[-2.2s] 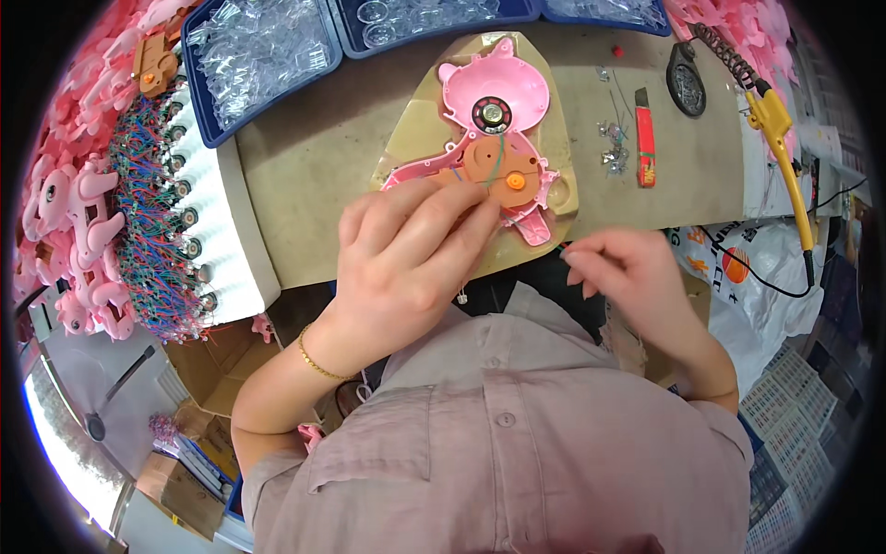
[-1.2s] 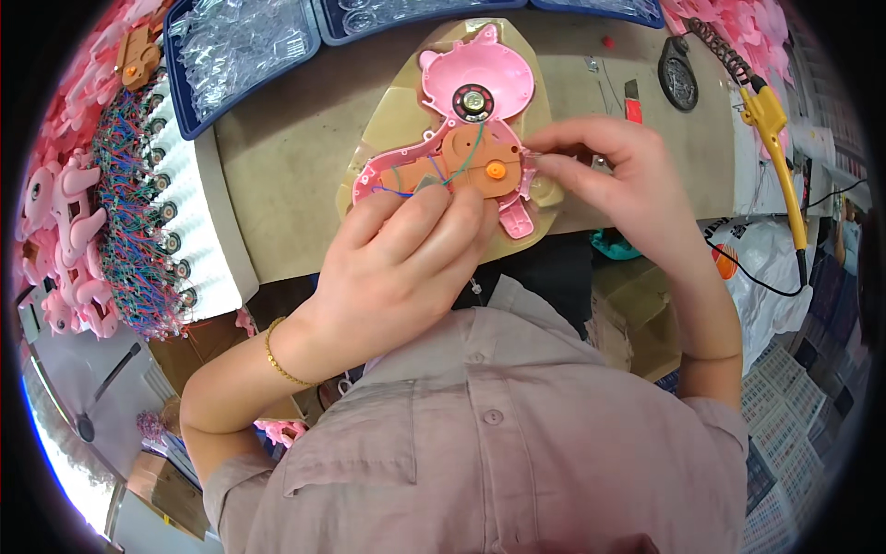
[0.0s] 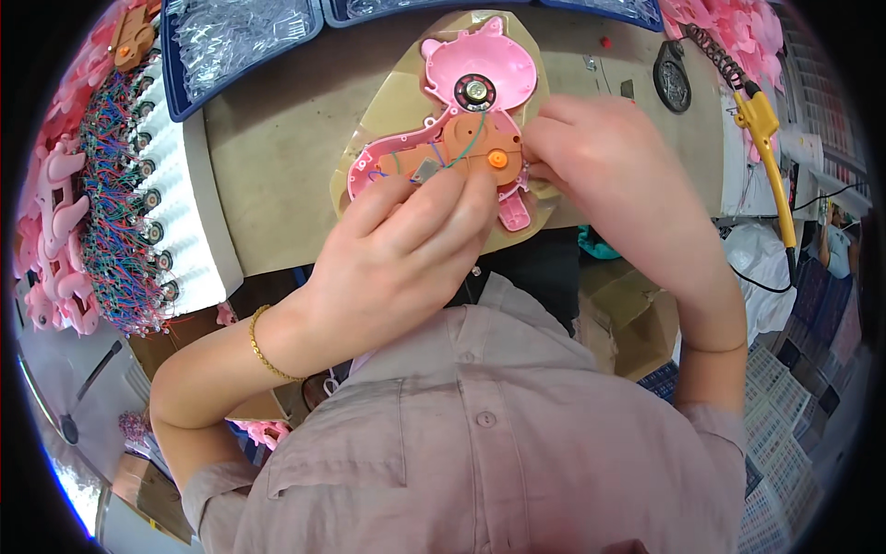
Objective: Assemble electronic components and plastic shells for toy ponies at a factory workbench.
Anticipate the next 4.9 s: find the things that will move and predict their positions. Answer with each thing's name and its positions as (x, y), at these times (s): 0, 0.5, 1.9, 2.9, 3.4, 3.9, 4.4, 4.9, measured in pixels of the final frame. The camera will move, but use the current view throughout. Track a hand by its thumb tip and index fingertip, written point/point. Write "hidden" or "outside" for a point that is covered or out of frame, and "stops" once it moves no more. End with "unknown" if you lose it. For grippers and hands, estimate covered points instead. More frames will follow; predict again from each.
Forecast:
pink pony shell half with blue linkage: hidden hidden hidden (269, 136) (197, 129) (208, 144) (276, 125) (387, 140)
small clear plastic insert: hidden hidden hidden outside (538, 175) (535, 179) (535, 172) hidden
left hand: (440, 237)/(487, 194) (440, 267)/(469, 222) unknown
right hand: (547, 164)/(551, 152) (524, 3)/outside outside (495, 7)/outside (527, 205)/(549, 167) (549, 206)/(554, 160) (493, 273)/(476, 267) (459, 197)/(453, 190)

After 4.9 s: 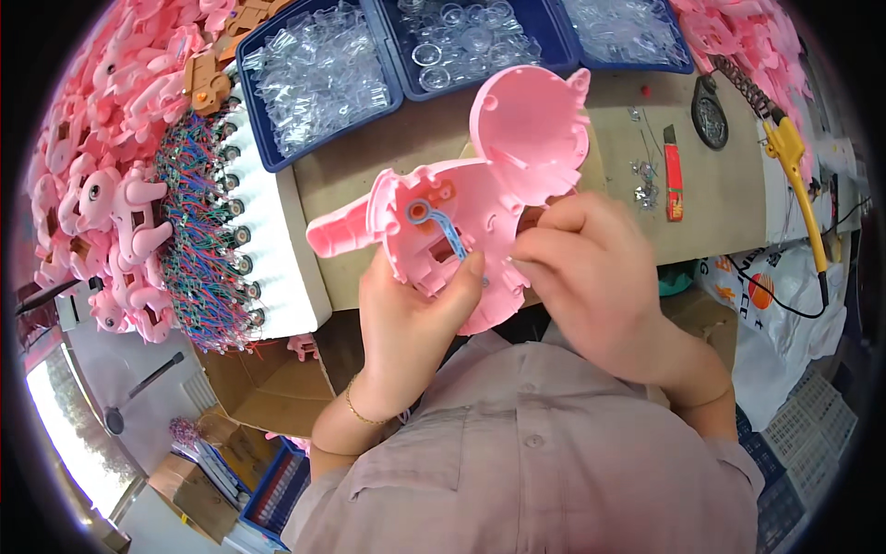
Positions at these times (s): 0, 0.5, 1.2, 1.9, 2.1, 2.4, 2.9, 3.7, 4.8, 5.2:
pink pony shell half with blue linkage: (471, 201) (470, 193) (453, 171) (567, 221) (581, 232) (557, 186) (566, 208) (545, 191) (514, 216) (517, 174)
left hand: (478, 257)/(456, 221) (484, 263)/(460, 241) (484, 238)/(392, 177) (469, 239)/(513, 193) (484, 243)/(521, 211) (486, 255)/(494, 209) (497, 295)/(526, 237) (508, 288)/(538, 241) (442, 293)/(442, 260) (522, 265)/(493, 144)
right hand: (532, 251)/(527, 246) (504, 254)/(503, 231) (476, 245)/(480, 223) (597, 221)/(550, 199) (554, 283)/(509, 207) (550, 237)/(523, 195) (521, 220)/(556, 208) (511, 203)/(541, 203) (566, 258)/(478, 200) (544, 257)/(501, 216)

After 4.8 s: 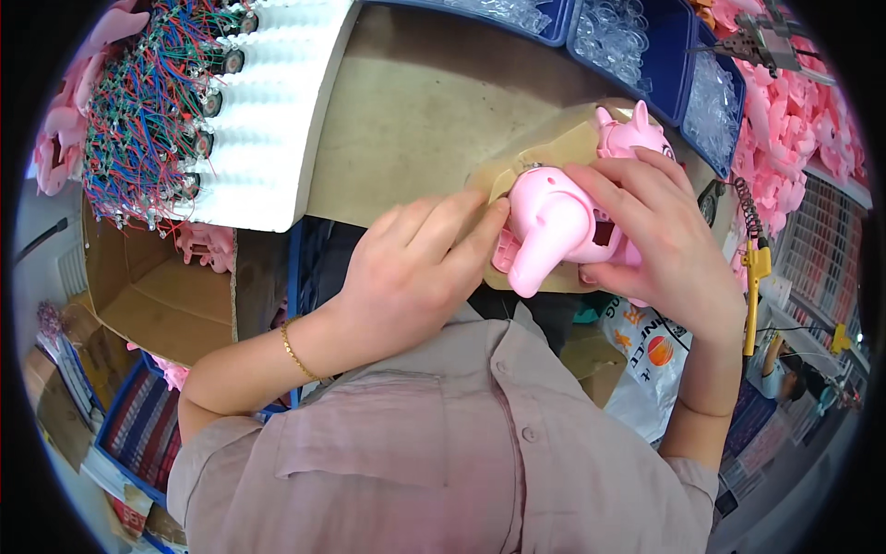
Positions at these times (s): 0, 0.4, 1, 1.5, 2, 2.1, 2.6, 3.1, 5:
pink pony shell half with gearbox and speaker: (509, 249) (509, 249) (509, 249) hidden hidden hidden (522, 204) (497, 330) (632, 153)
pink pony shell half with blue linkage: (592, 208) (636, 181) (618, 200) (613, 194) (623, 194) (626, 201) (631, 268) (693, 324) (711, 261)
left hand: (467, 244)/(500, 211) (599, 256)/(659, 154) (571, 263)/(630, 207) (580, 258)/(606, 207) (588, 253)/(621, 197) (588, 252)/(617, 193) (591, 316)/(614, 231) (626, 291)/(654, 242) (617, 335)/(645, 210)
right hand: (607, 264)/(580, 177) (600, 256)/(597, 204) (598, 311)/(579, 318) (613, 92)/(617, 117) (645, 74)/(625, 91) (671, 98)/(652, 108) (766, 273)/(740, 216) (800, 441)/(766, 340) (726, 311)/(764, 160)

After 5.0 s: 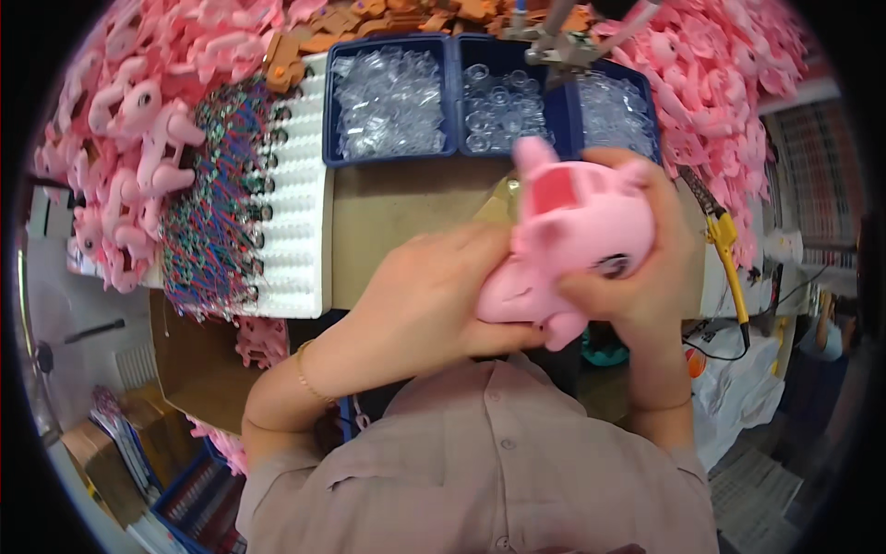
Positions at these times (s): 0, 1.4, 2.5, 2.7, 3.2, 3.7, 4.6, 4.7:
pink pony shell half with gearbox and speaker: (588, 194) (563, 400) (281, 331) hidden hidden hidden hidden hidden
pink pony shell half with blue linkage: (568, 256) (516, 390) (276, 337) hidden hidden hidden hidden hidden
empty pink pony shell half: hidden hidden hidden hidden hidden hidden (650, 105) (657, 135)
left hand: (528, 336)/(519, 244) (529, 450)/(535, 413) (284, 333)/(286, 333) (309, 334)/(299, 330) (275, 341)/(266, 328) (341, 198)/(357, 171) outside outside
right hand: (549, 283)/(588, 157) (558, 449)/(522, 413) (546, 291)/(533, 293) (567, 297)/(555, 296) (658, 62)/(663, 73) outside (669, 92)/(648, 78) (668, 126)/(652, 108)

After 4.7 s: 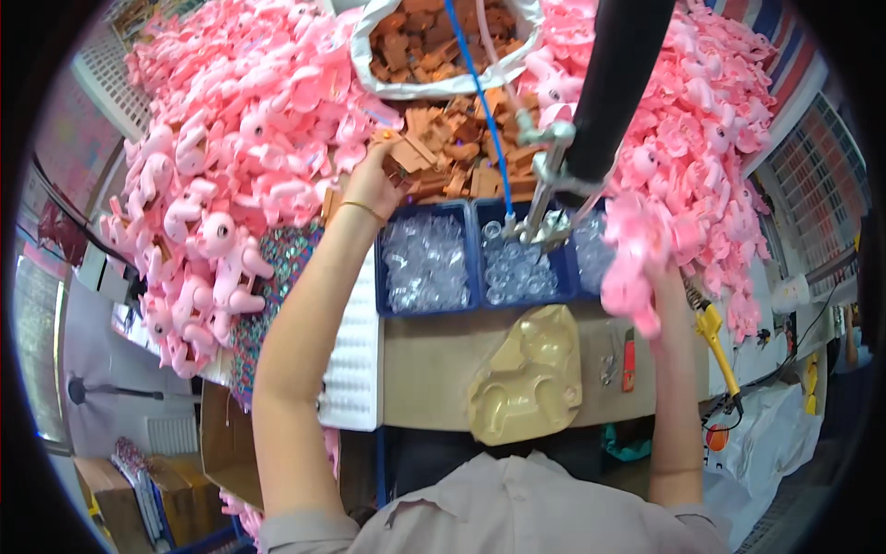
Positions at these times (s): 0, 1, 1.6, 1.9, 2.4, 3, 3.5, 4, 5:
empty pink pony shell half: (637, 260) (537, 361) stops
orange motor gearbox: (406, 151) (506, 396) (533, 380) (532, 414) (549, 393) (508, 387) stops
wire harness with speaker and LEDs: hidden hidden hidden hidden hidden hidden (297, 325) (480, 392) (498, 402)
left hand: (397, 141)/(409, 141) (510, 405)/(512, 374) (527, 401)/(522, 368) (513, 430)/(526, 394) (534, 420)/(531, 384) (278, 323)/(271, 324) (298, 328)/(293, 309) (451, 404)/(451, 388) (487, 449)/(492, 439)
right hand: (643, 253)/(633, 235) (547, 401)/(545, 379) (561, 389)/(567, 375) (559, 428)/(558, 385) (571, 391)/(561, 364) (668, 421)/(637, 491) (665, 459)/(627, 526) (519, 377)/(512, 340) (507, 375)/(482, 389)

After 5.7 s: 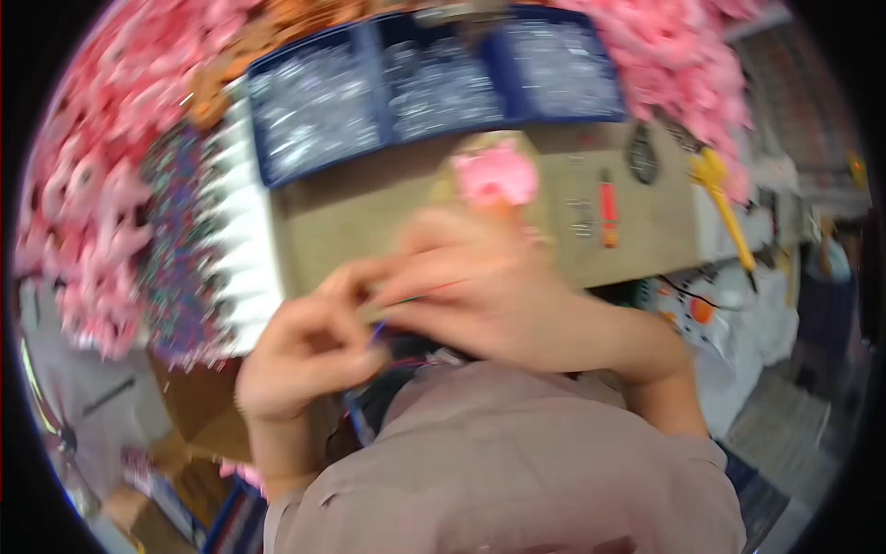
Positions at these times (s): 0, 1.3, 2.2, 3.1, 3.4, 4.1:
wire harness with speaker and LEDs: (388, 316) (426, 297) (458, 274) (457, 281) (458, 284) (464, 276)
yellow soldering gun: (709, 170) (694, 234) (652, 279) (630, 302) (626, 302) (575, 359)
left hand: (366, 370)/(357, 365) (428, 313)/(430, 305) (453, 291)/(452, 283) (453, 290)/(450, 286) (458, 297)/(456, 288) (462, 285)/(457, 293)
right hand: (397, 320)/(381, 302) (714, 258)/(723, 227) (686, 319)/(699, 259) (666, 351)/(678, 278) (662, 352)/(672, 278) (580, 401)/(618, 369)

